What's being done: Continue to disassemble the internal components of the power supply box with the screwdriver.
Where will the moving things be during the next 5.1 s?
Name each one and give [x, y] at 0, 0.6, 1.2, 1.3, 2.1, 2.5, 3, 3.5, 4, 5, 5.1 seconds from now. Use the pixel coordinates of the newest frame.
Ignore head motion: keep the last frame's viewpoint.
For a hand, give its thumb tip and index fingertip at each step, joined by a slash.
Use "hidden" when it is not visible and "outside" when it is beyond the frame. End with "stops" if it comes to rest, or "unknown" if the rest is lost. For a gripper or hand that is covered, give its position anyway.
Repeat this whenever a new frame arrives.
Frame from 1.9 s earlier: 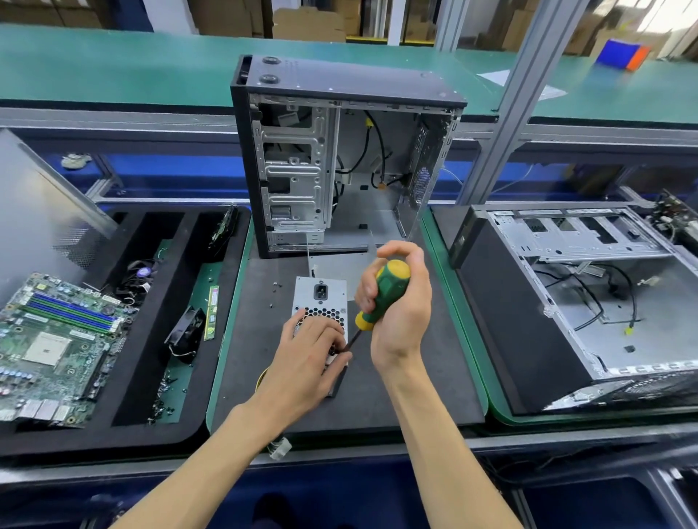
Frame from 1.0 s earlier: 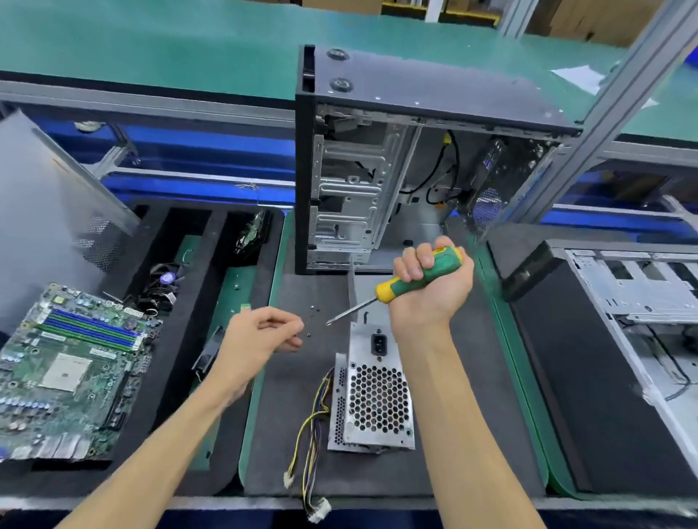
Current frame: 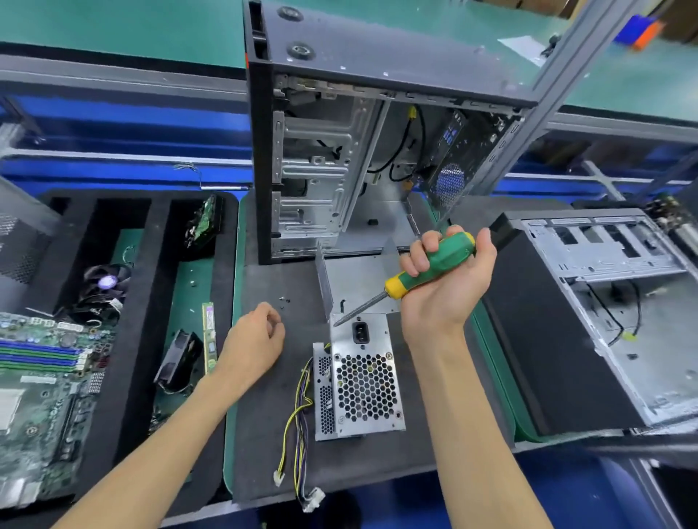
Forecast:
green and yellow screwdriver: [406, 281] [425, 375] [406, 418] [400, 418] [340, 460] [342, 478] [365, 461] [349, 439] [341, 436] [357, 452] [348, 451]
metal power supply box with wires: [360, 377] [360, 377] [357, 387] [358, 385] [354, 394] [354, 395] [354, 402] [355, 404] [351, 406] [357, 414] [354, 413]
left hand: [276, 326]/[276, 328] [328, 394]/[335, 406] [345, 433]/[335, 416] [345, 433]/[335, 419] [335, 441]/[329, 431] [333, 440]/[333, 429] [338, 437]/[328, 421] [330, 442]/[326, 425] [330, 442]/[320, 423] [331, 439]/[323, 425] [329, 437]/[316, 418]
right hand: [473, 230]/[446, 241] [468, 297]/[452, 336] [435, 337]/[418, 379] [425, 339]/[403, 378] [311, 414]/[305, 411] [311, 446]/[318, 492] [344, 362]/[338, 437] [352, 356]/[312, 369] [347, 361]/[296, 363] [329, 391]/[329, 396] [340, 381]/[311, 400]

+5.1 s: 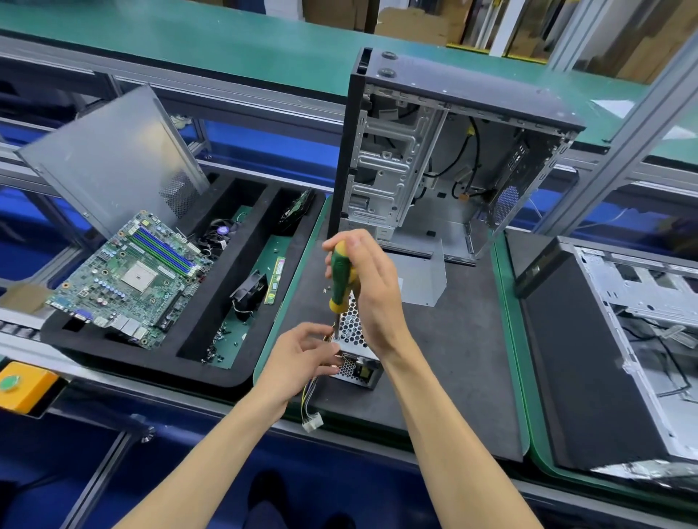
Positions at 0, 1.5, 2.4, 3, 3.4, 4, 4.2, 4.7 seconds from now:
green and yellow screwdriver: [339, 290] [381, 290] [391, 290] [362, 283] [395, 289] [397, 290] [391, 292] [372, 291]
metal power supply box with wires: [361, 330] [372, 326] [372, 326] [372, 326] [372, 326] [376, 325] [375, 324] [370, 326]
left hand: [337, 345]/[332, 331] [347, 339]/[357, 330] [348, 341]/[353, 329] [346, 341]/[351, 332] [347, 341]/[342, 328] [350, 348]/[353, 340] [346, 349]/[354, 340] [340, 350]/[348, 344]
right hand: [344, 233]/[325, 248] [403, 225]/[386, 248] [419, 228]/[402, 251] [369, 230]/[367, 257] [424, 228]/[405, 253] [421, 233]/[405, 258] [415, 234]/[400, 259] [386, 231]/[375, 255]

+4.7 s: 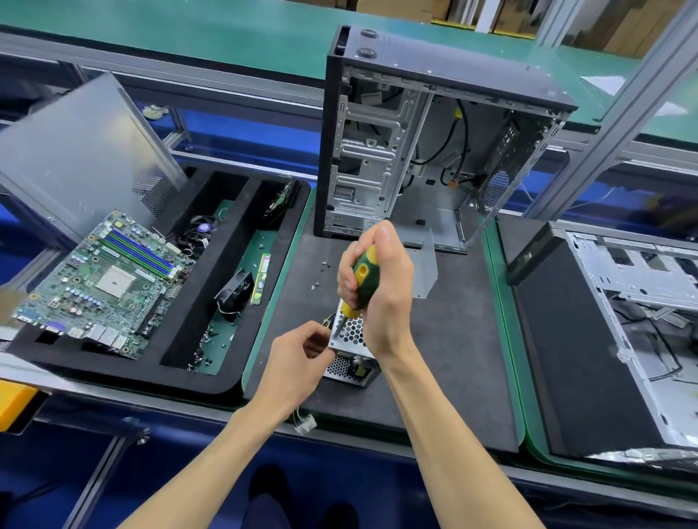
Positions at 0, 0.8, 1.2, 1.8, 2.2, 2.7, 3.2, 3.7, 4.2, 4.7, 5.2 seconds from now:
green and yellow screwdriver: [358, 296] [333, 290] [334, 291] [328, 287] [339, 285] [343, 285] [341, 287] [347, 288] [361, 289] [378, 287] [393, 281]
left hand: [330, 351]/[337, 346] [327, 352]/[333, 346] [323, 353]/[327, 348] [325, 351]/[330, 347] [325, 351]/[331, 347] [325, 351]/[331, 346] [325, 351]/[330, 347] [326, 349]/[332, 346] [328, 349]/[334, 346] [333, 349]/[338, 347] [346, 344]/[345, 316]
right hand: [370, 230]/[359, 256] [340, 224]/[313, 239] [342, 225]/[318, 232] [335, 225]/[305, 239] [351, 223]/[318, 235] [360, 221]/[329, 229] [356, 222]/[333, 230] [354, 224]/[346, 236] [390, 224]/[361, 238] [420, 225]/[385, 239] [437, 223]/[402, 234]

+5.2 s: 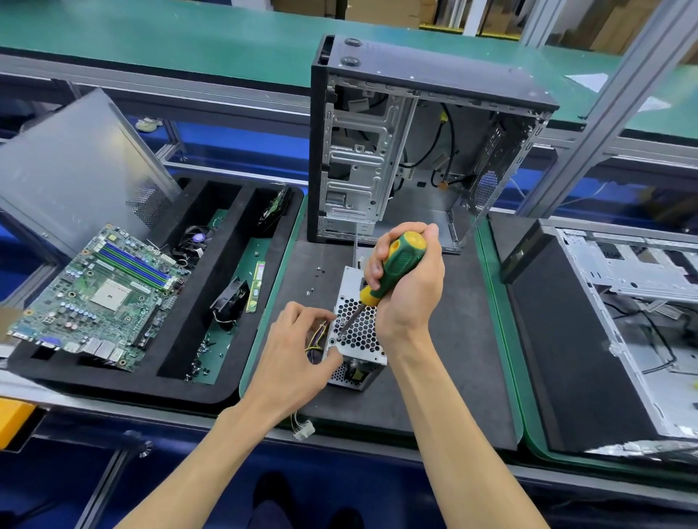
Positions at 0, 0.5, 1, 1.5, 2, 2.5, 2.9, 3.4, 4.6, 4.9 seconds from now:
green and yellow screwdriver: [382, 285] [397, 274] [397, 240] [419, 242] [444, 263] [442, 269] [399, 247] [416, 250] [414, 250] [404, 249]
metal power supply box with wires: [360, 329] [361, 328] [361, 328] [361, 328] [361, 328] [363, 326] [368, 327] [375, 328] [363, 321] [363, 320]
left hand: [340, 348]/[338, 321] [334, 318]/[337, 316] [299, 302]/[296, 300] [305, 301]/[302, 297] [392, 303]/[386, 285] [398, 329]/[391, 298] [403, 328]/[394, 301] [412, 333]/[400, 307] [398, 329]/[390, 301] [399, 329]/[389, 302]
right hand: [423, 225]/[388, 238] [444, 221]/[413, 230] [445, 203]/[420, 202] [472, 211]/[446, 204] [498, 220]/[467, 235] [488, 232]/[462, 245] [393, 205]/[396, 218] [420, 197]/[407, 239] [420, 194]/[409, 231] [418, 196]/[405, 223]

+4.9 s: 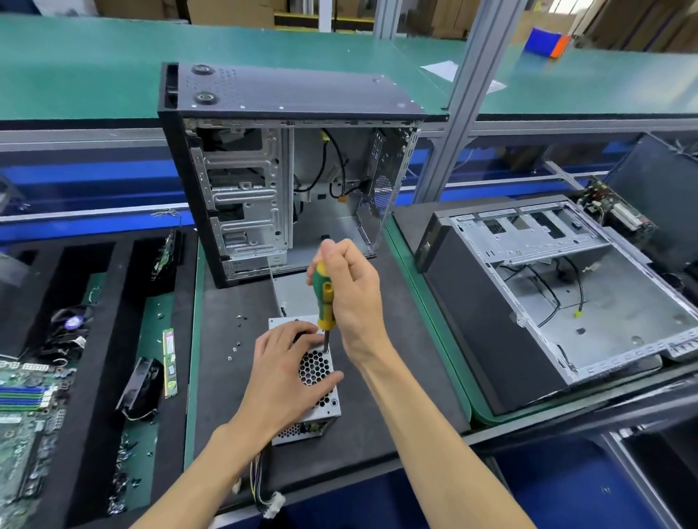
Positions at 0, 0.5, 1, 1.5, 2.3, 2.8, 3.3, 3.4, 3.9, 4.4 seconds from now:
green and yellow screwdriver: [325, 303] [341, 313] [336, 302] [352, 300] [311, 317] [366, 339] [401, 361] [401, 367] [404, 304] [413, 323]
metal power supply box with wires: [303, 377] [305, 378] [305, 378] [305, 378] [295, 374] [334, 382] [351, 391] stops
left hand: [342, 373]/[324, 344] [334, 337]/[335, 334] [336, 332]/[324, 335] [330, 354]/[332, 341] [233, 360]/[226, 360] [298, 374]/[277, 374] [305, 364]/[283, 362] [282, 357]/[275, 364] [346, 351]/[339, 331] [361, 346]/[359, 335]
right hand: [324, 245]/[318, 274] [355, 237]/[320, 266] [326, 246]/[324, 261] [336, 241]/[355, 263] [243, 314]/[281, 310] [343, 329]/[364, 320] [371, 347]/[388, 350] [367, 342]/[386, 350] [411, 247]/[412, 278] [405, 279]/[417, 302]

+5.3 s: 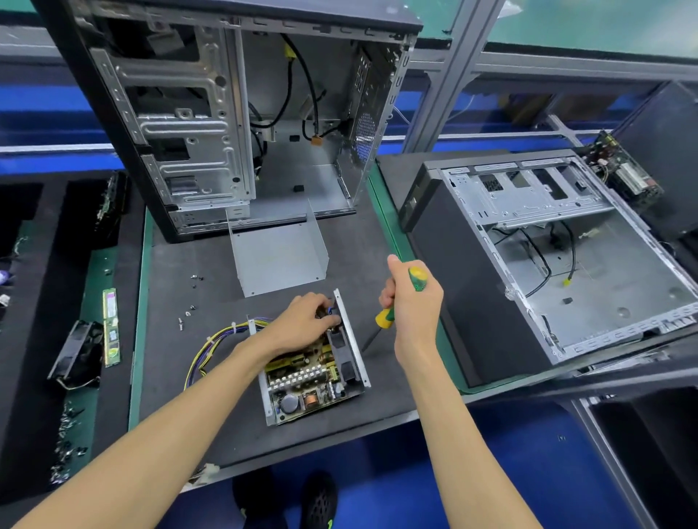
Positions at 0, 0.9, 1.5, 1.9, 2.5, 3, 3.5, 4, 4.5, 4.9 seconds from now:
green and yellow screwdriver: [393, 310] [301, 253] [300, 253] [302, 254] [297, 252] [297, 253] [307, 254] [249, 248] [251, 244] [236, 248]
metal power supply box with wires: [314, 365] [262, 359] [262, 360] [260, 361] [260, 361] [259, 360] [258, 361] [256, 360] [248, 363] [248, 363]
left hand: [337, 315]/[331, 313] [257, 291]/[280, 305] [258, 292]/[276, 309] [258, 292]/[273, 311] [256, 291]/[277, 308] [257, 291]/[276, 307] [256, 292]/[276, 309] [255, 291]/[272, 310] [250, 293]/[260, 264] [268, 283]/[248, 278]
right hand: [391, 261]/[399, 284] [302, 185]/[315, 228] [306, 189]/[315, 230] [306, 190]/[315, 230] [302, 187]/[313, 227] [301, 186]/[312, 227] [317, 186]/[324, 227] [257, 166]/[223, 215] [261, 167]/[236, 201] [229, 158]/[229, 193]

